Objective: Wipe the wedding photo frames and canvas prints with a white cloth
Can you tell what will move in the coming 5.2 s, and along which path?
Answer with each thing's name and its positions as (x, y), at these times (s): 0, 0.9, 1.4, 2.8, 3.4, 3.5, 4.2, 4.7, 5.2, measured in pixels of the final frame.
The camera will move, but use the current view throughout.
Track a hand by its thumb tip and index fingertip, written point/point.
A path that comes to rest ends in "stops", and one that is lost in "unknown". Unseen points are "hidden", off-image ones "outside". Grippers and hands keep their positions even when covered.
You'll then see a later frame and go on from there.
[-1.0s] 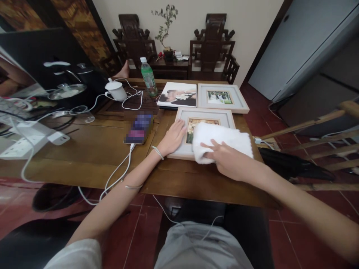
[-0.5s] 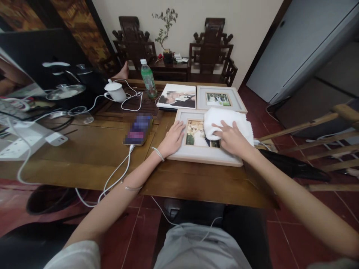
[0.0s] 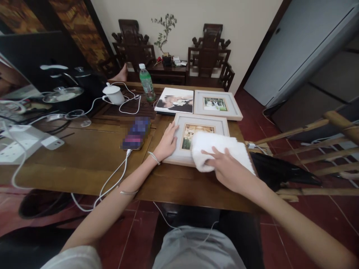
white cloth: (221, 153) (224, 155) (228, 151) (226, 175) (226, 175) (226, 175) (225, 165) (225, 159) (256, 171)
white framed wedding photo with golden background: (199, 137) (202, 136) (201, 142) (219, 99) (218, 99) (218, 99) stops
left hand: (176, 138)/(180, 126) (179, 135)/(174, 129) (175, 142)/(172, 146) unknown
right hand: (220, 167)/(201, 165) (230, 173)/(216, 174) (238, 173)/(223, 169) (239, 107)/(239, 111) (236, 110)/(237, 113) (238, 110)/(239, 109) (222, 181)/(219, 178) (243, 157)/(236, 153) (301, 147)/(300, 163)

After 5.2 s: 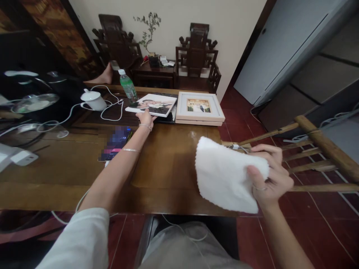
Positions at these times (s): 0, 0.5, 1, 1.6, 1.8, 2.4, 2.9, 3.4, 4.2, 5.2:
white cloth: (229, 176) (248, 175) (255, 158) (202, 158) (201, 160) (203, 162) (203, 140) (202, 141) (201, 138) (204, 159)
white canvas print of bride and groom: (153, 105) (140, 108) (164, 153) (175, 163) (175, 161) (175, 155) (173, 153) stops
left hand: (148, 109)/(144, 107) (117, 116)/(113, 117) (133, 151)/(132, 150) (152, 158)/(151, 157) (152, 154)/(150, 155) (158, 152)/(146, 157) (158, 148)/(150, 147) (164, 151)/(164, 141) (164, 151)/(163, 140) (162, 146)/(162, 136)
right hand: (250, 165)/(251, 178) (250, 158)/(261, 155) (250, 156)/(263, 149) (200, 168)/(195, 168) (195, 180)/(188, 179) (204, 182)/(193, 183) (202, 158)/(189, 152) (201, 157)/(190, 152) (201, 156)/(189, 151) (205, 183)/(190, 181)

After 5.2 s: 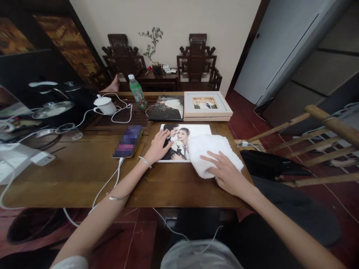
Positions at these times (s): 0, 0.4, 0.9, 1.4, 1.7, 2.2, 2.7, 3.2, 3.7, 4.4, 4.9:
white cloth: (214, 155) (208, 130) (209, 130) (214, 148) (206, 124) (215, 162) (205, 122) (214, 155) (207, 125) (204, 125) (213, 156)
right hand: (221, 175)/(205, 174) (208, 142)/(199, 139) (207, 142)/(199, 138) (217, 164)/(206, 163) (207, 131)/(200, 131) (223, 181)/(210, 183) (207, 131)/(201, 129) (221, 172)/(210, 173) (208, 132)/(202, 132) (208, 133)/(202, 134) (220, 172)/(207, 172)

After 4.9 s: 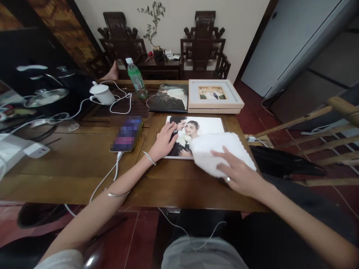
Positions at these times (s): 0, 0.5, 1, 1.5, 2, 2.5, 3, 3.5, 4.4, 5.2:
white cloth: (221, 153) (205, 119) (210, 155) (196, 116) (205, 153) (202, 122) (206, 148) (180, 116) (224, 154) (224, 152)
right hand: (229, 171)/(214, 170) (207, 127)/(200, 128) (215, 173)/(198, 171) (195, 122)/(188, 123) (209, 170)/(193, 168) (195, 132)/(183, 130) (212, 165)/(194, 165) (170, 115)/(171, 120) (227, 170)/(218, 172) (224, 167)/(216, 171)

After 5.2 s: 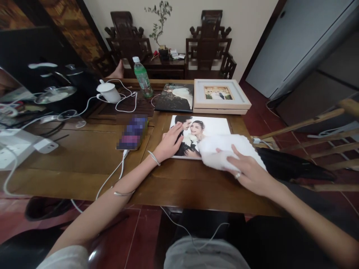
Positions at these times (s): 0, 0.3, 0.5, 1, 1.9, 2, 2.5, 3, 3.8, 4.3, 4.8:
white cloth: (231, 153) (224, 141) (220, 122) (230, 154) (220, 133) (222, 147) (210, 125) (214, 147) (206, 124) (211, 148) (196, 135)
left hand: (183, 136)/(186, 126) (183, 137)/(187, 127) (183, 137)/(186, 126) (182, 136)/(185, 126) (181, 136)/(185, 126) (181, 136)/(185, 126) (181, 136)/(185, 126) (181, 136)/(185, 126) (181, 136)/(185, 126) (181, 136)/(185, 126) (172, 122)/(178, 117)
right hand: (230, 169)/(221, 172) (223, 150)/(218, 154) (215, 121)/(213, 125) (230, 170)/(220, 172) (216, 143)/(211, 145) (221, 161)/(210, 160) (202, 129)/(201, 133) (212, 162)/(197, 158) (198, 127)/(193, 129) (210, 160)/(195, 158) (188, 149)/(179, 150)

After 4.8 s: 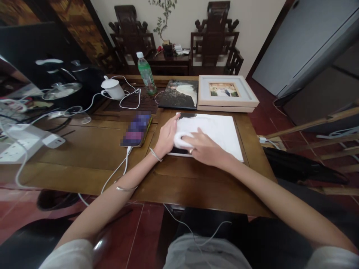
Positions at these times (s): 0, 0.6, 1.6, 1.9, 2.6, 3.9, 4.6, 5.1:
white cloth: (201, 133) (222, 124) (236, 140) (230, 154) (229, 134) (222, 157) (213, 124) (216, 135)
left hand: (176, 120)/(182, 115) (188, 135)/(192, 126) stops
right hand: (192, 147)/(182, 148) (214, 129)/(213, 133) (234, 148)/(233, 154) (231, 164)/(234, 174) (225, 138)/(228, 146) (219, 171)/(207, 174) (202, 128)/(201, 134) (210, 142)/(204, 145)

